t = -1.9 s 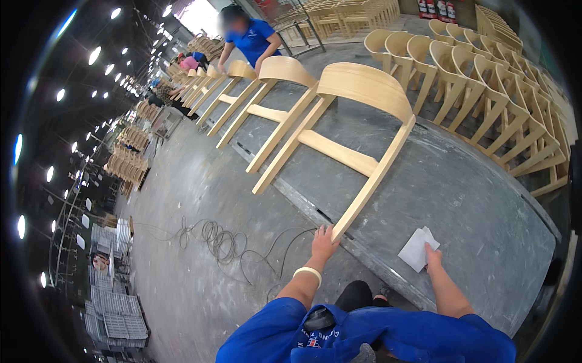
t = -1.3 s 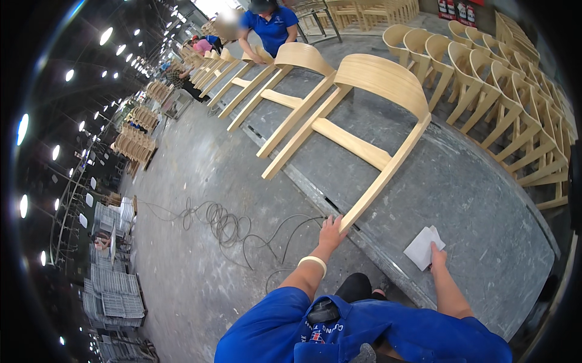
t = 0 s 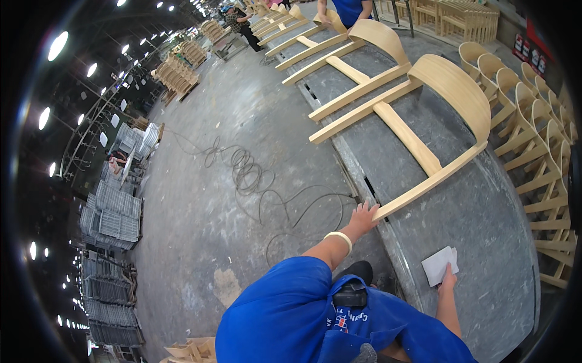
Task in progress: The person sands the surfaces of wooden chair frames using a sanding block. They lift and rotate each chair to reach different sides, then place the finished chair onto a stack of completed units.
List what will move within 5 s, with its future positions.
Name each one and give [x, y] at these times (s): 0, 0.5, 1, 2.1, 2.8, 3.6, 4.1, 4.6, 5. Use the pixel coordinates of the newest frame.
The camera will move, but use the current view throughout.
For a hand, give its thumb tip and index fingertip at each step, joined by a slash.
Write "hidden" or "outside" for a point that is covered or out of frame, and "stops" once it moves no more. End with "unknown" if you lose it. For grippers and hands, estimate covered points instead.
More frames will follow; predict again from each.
folded gray sandpaper sheet: [440, 265] [440, 270] [441, 276] [443, 277] [433, 248] [442, 217] [439, 195] [430, 190] [430, 185]
left hand: [377, 223]/[377, 204] [375, 228]/[378, 206] [373, 232]/[380, 212] [375, 232]/[381, 213] [398, 227]/[398, 206] [433, 207]/[434, 213] [426, 200]/[426, 200] [415, 193]/[415, 197] [419, 180]/[421, 180]
right hand: [449, 263]/[447, 264] [450, 267]/[447, 269] [451, 272]/[449, 276] [453, 275]/[450, 278] [444, 245]/[442, 245] [451, 214]/[447, 209] [450, 192]/[440, 192] [441, 181]/[436, 183] [437, 173]/[435, 180]

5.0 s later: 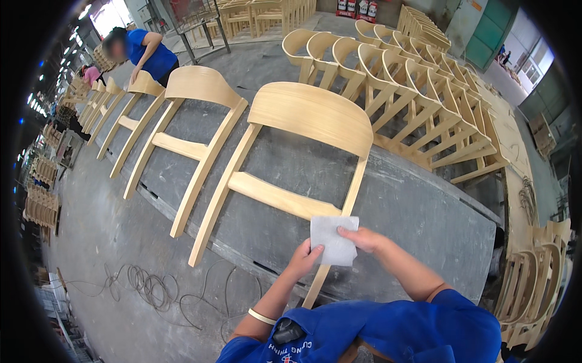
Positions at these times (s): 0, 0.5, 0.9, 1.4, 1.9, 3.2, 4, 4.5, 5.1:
wooden chair frame with curved backrest: [287, 184] [289, 182] [294, 178] [307, 157] [331, 182] [386, 231] [383, 228] [375, 202] [374, 193]
folded gray sandpaper sheet: [334, 240] [340, 111] [356, 99] [431, 195] [400, 280] [497, 203] [486, 242] [458, 254] [470, 188]
left hand: [319, 244]/[319, 238] [282, 203]/[289, 203] [284, 198]/[285, 197] [282, 187]/[269, 179] [295, 205]/[283, 192] [400, 242]/[395, 214] [422, 198]/[382, 176] [412, 144]/[367, 120] [408, 128]/[361, 114]
right hand: [336, 230]/[334, 229] [340, 100]/[343, 101] [361, 88]/[362, 86] [442, 193]/[439, 183] [406, 277]/[410, 266] [496, 216]/[487, 196] [467, 258]/[487, 230] [436, 264]/[455, 245] [444, 201]/[459, 176]

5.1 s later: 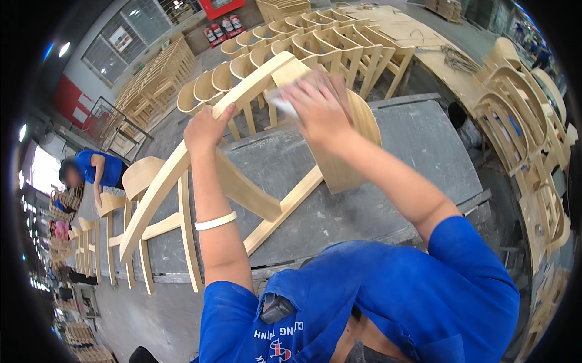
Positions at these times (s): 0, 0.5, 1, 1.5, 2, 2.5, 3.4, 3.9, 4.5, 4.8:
wooden chair frame with curved backrest: [264, 156] [260, 161] [260, 159] [262, 158] [252, 170] [248, 174] [244, 186] [240, 191] [238, 192] [246, 178]
folded gray sandpaper sheet: [307, 95] [304, 84] [302, 76] [308, 94] [312, 73] [329, 65] [248, 103] [208, 155] [190, 169] [287, 57]
left hand: [235, 106]/[212, 121] [238, 104]/[216, 119] [237, 101]/[215, 113] [236, 100]/[216, 112] [249, 103]/[225, 114] [257, 103]/[230, 111] [192, 192]/[162, 180] [184, 203]/[164, 195] [183, 196]/[165, 190] [179, 188]/[161, 176]
right hand: [296, 120]/[289, 97] [290, 103]/[285, 83] [289, 99]/[281, 78] [299, 120]/[292, 98] [307, 85]/[300, 67] [326, 79]/[315, 61] [256, 117]/[229, 101] [216, 178]/[187, 169] [201, 187]/[174, 183] [285, 77]/[300, 76]

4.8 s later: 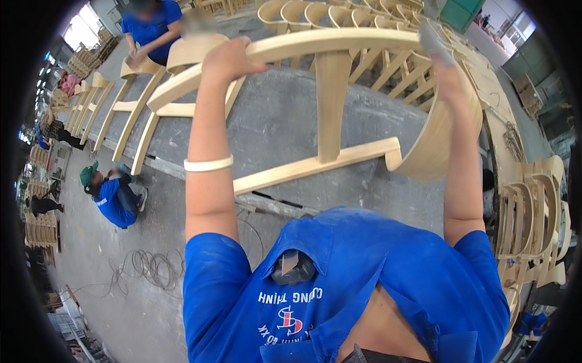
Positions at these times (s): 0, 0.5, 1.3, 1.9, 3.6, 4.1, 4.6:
wooden chair frame with curved backrest: [338, 104] [346, 112] [381, 123] [413, 73] [432, 103] [472, 121] [520, 186]
folded gray sandpaper sheet: [436, 44] [484, 155] [453, 189] [545, 129] hidden [560, 227] [533, 259]
left hand: [263, 70]/[248, 48] [262, 72]/[245, 51] [404, 119]/[398, 86] [437, 49]/outside [463, 127]/[460, 94] outside [285, 42]/[322, 14]
right hand: [428, 56]/[431, 63] [499, 158]/[493, 150] [464, 194]/[456, 185] [559, 144]/[554, 124] unknown

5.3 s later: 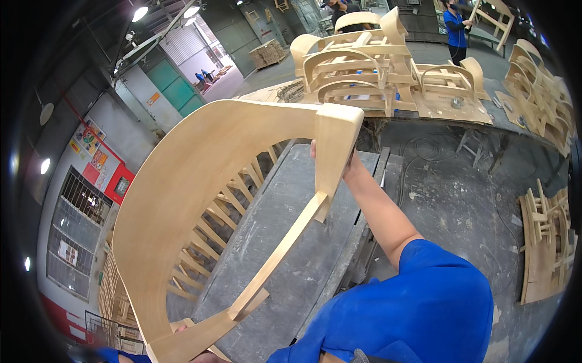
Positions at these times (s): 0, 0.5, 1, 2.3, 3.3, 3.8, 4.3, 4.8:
wooden chair frame with curved backrest: [246, 222] [242, 235] [202, 302] [231, 278] [228, 267] [225, 243] [228, 244] [231, 237]
folded gray sandpaper sheet: [350, 156] [344, 83] [326, 85] [353, 127] [307, 148] [289, 141] [273, 137] [285, 132]
left hand: outside/[171, 331] [177, 356]/[169, 319] outside/[160, 347] [127, 184]/[128, 206] [124, 179]/[124, 196] [127, 177]/[127, 193] [128, 175]/[128, 190] [130, 173]/[127, 183]
right hand: [340, 129]/[321, 129] [360, 105]/[355, 93] [322, 106]/[326, 98] [366, 127]/[342, 116] [314, 164]/[286, 146] [290, 185]/[269, 151] [269, 188]/[251, 152] [284, 180]/[269, 144]

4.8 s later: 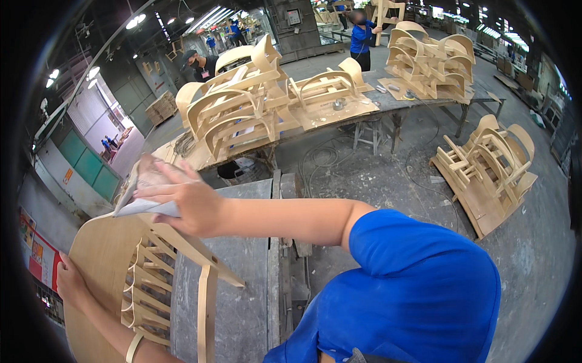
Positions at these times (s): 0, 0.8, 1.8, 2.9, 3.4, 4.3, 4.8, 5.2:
wooden chair frame with curved backrest: [159, 295] [167, 314] [172, 314] [206, 290] [207, 341] [202, 329] [184, 339] [167, 317]
folded gray sandpaper sheet: [147, 189] [184, 168] [188, 184] [286, 183] [267, 165] [263, 120] [223, 181] hidden
left hand: [62, 253]/[63, 264] [64, 249]/[69, 267] [64, 243]/[71, 261] [84, 262]/[92, 286] [93, 261]/[75, 268] outside [101, 348]/[83, 336] [90, 312]/[86, 310]
right hand: [157, 226]/[139, 201] [197, 180]/[183, 163] [200, 199]/[176, 179] [310, 197]/[283, 190] [293, 185]/[269, 183] [274, 141]/[276, 134] [229, 211]/[218, 186] unknown

